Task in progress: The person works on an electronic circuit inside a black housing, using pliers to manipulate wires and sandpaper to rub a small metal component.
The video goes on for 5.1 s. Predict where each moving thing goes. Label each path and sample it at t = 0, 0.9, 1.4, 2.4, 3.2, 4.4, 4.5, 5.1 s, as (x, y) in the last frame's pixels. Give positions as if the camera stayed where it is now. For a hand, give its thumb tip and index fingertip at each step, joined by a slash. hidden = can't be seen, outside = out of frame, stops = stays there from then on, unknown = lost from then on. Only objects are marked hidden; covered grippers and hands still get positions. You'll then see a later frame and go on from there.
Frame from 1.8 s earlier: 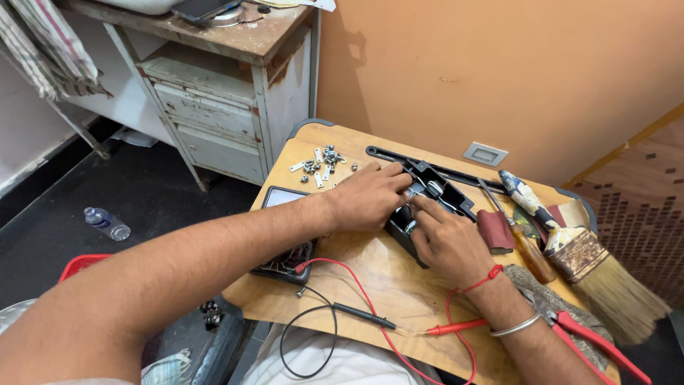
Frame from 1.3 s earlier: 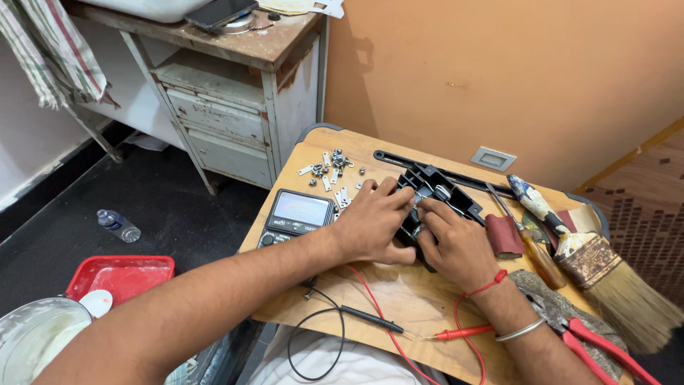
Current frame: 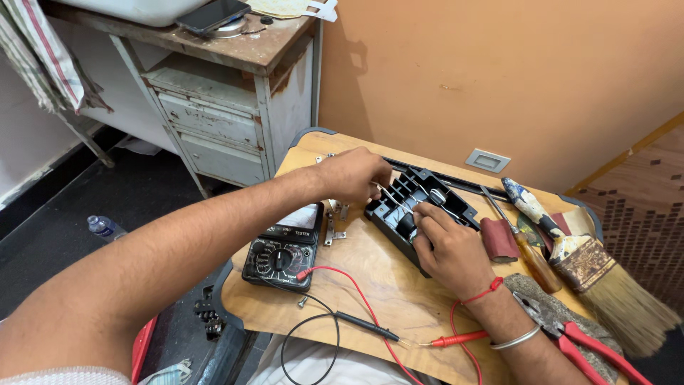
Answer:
black finned circuit housing: (421, 218) (416, 218) (415, 215) (417, 218) (417, 213) (412, 219) (411, 221) (403, 222)
left hand: (375, 196)/(381, 186) (380, 189)/(381, 184) (400, 179)/(404, 172) (395, 195)/(405, 189) (380, 201)/(375, 199) (381, 199)/(383, 198) (380, 199)/(384, 199) (387, 196)/(386, 195)
right hand: (419, 233)/(416, 221) (416, 230)/(418, 221) (414, 227)/(419, 223) (418, 228)/(420, 222) (414, 234)/(414, 221) (416, 230)/(416, 223) (415, 228)/(419, 221) (415, 229)/(418, 207)

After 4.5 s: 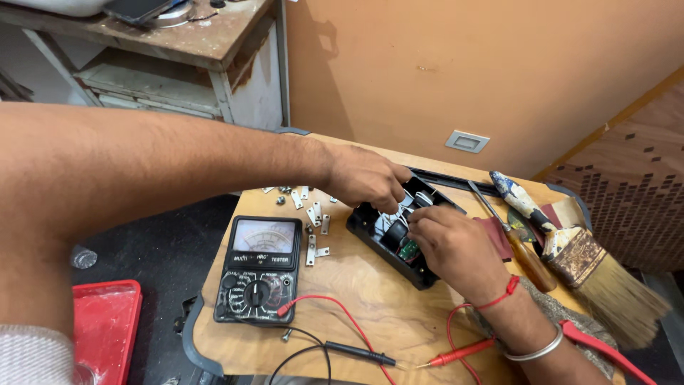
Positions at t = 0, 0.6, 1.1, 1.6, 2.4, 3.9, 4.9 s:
left hand: (370, 206)/(375, 206) (377, 201)/(376, 200) (379, 201)/(406, 188) (386, 202)/(384, 202) (392, 210)/(390, 195) (389, 201)/(377, 203) (384, 203)/(385, 194)
right hand: (409, 236)/(413, 228) (410, 237)/(411, 212) (412, 231)/(408, 208) (413, 229)/(409, 205) (412, 230)/(418, 212) (414, 227)/(416, 204) (415, 230)/(423, 217)

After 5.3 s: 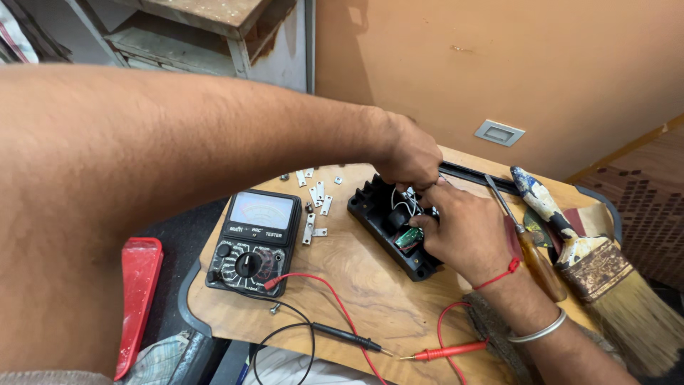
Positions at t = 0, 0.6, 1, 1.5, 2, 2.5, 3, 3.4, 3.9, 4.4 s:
left hand: (400, 188)/(403, 189) (401, 186)/(397, 182) (407, 190)/(398, 187) (387, 188)/(397, 188) (399, 187)/(400, 182) (381, 195)/(386, 192) (383, 196)/(399, 198) (384, 204)/(388, 204) (399, 215)/(408, 209) (395, 215)/(421, 206)
right hand: (415, 222)/(425, 210) (415, 222)/(422, 208) (414, 219)/(419, 201) (416, 220)/(419, 199) (413, 221)/(416, 196) (419, 224)/(421, 220) (409, 228)/(416, 224) (411, 230)/(414, 225) (426, 232)/(449, 215) (429, 230)/(451, 207)

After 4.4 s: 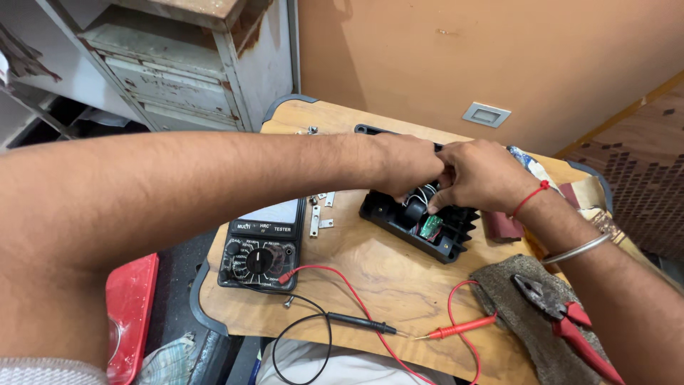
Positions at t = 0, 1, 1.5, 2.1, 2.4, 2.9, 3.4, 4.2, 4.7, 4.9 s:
left hand: (400, 197)/(424, 187) (392, 188)/(396, 186) (388, 187)/(390, 184) (399, 205)/(404, 197) (385, 206)/(387, 203) (393, 195)/(399, 192) (408, 200)/(410, 195) (408, 201)/(411, 187) (408, 197)/(410, 192) (399, 199)/(408, 189)
right hand: (434, 210)/(455, 186) (432, 208)/(456, 185) (433, 203)/(457, 185) (429, 205)/(454, 183) (425, 206)/(459, 183) (432, 207)/(431, 196) (442, 213)/(432, 204) (435, 237)/(432, 205) stops

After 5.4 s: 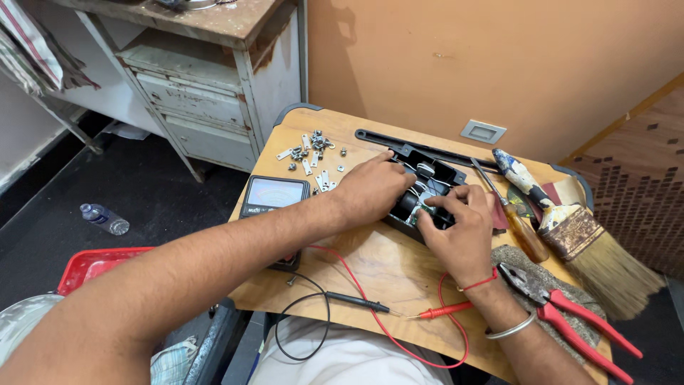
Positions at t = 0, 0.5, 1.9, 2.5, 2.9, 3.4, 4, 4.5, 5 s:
red-handled pliers: (553, 306) (553, 306) (553, 306) (553, 306) (552, 305) (563, 296) (490, 237) (471, 227) (473, 227)
grey-brown cloth: (541, 297) (541, 297) (541, 297) (541, 297) (541, 297) (526, 303) (508, 323) (501, 335) (518, 339)
left hand: (393, 195)/(403, 188) (396, 199)/(403, 187) (396, 198)/(401, 195) (396, 200)/(405, 196) (384, 204)/(400, 193) (386, 203)/(399, 194) (390, 205)/(401, 195) (390, 202)/(401, 192) (416, 231)/(412, 188)
right hand: (423, 213)/(429, 202) (421, 210)/(427, 208) (416, 211)/(423, 206) (417, 213)/(424, 204) (537, 320)/(550, 285) (568, 318)/(561, 285) (500, 244)/(495, 216) (484, 229)/(482, 200) (478, 246)/(486, 208)

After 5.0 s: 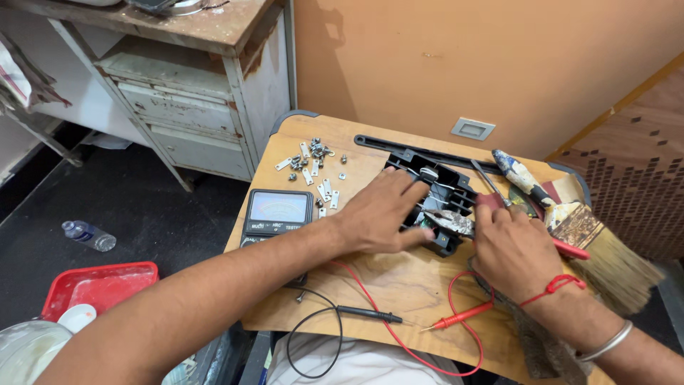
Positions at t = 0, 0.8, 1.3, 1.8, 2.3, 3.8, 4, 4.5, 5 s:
black finned circuit housing: (427, 200) (434, 201) (413, 181) (419, 182) (417, 183) (432, 193) stops
red-handled pliers: (489, 232) (543, 216) (659, 180) (522, 195) (523, 192) (529, 187) (529, 194) (533, 209) (534, 211)
grey-brown cloth: (543, 342) (546, 304) (543, 301) stops
left hand: (427, 236)/(419, 193) (434, 251)/(418, 202) (420, 228)/(400, 184) (429, 228)/(410, 182) (425, 231)/(412, 182) (430, 244)/(446, 204) (425, 244)/(442, 202) stops
right hand: (487, 247)/(492, 209) (530, 230)/(540, 208) (602, 217)/(604, 195) (516, 216)/(526, 184) (525, 210)/(534, 190) (531, 201)/(540, 185) (525, 207)/(540, 195) (533, 215)/(547, 206) (538, 208)/(547, 201)

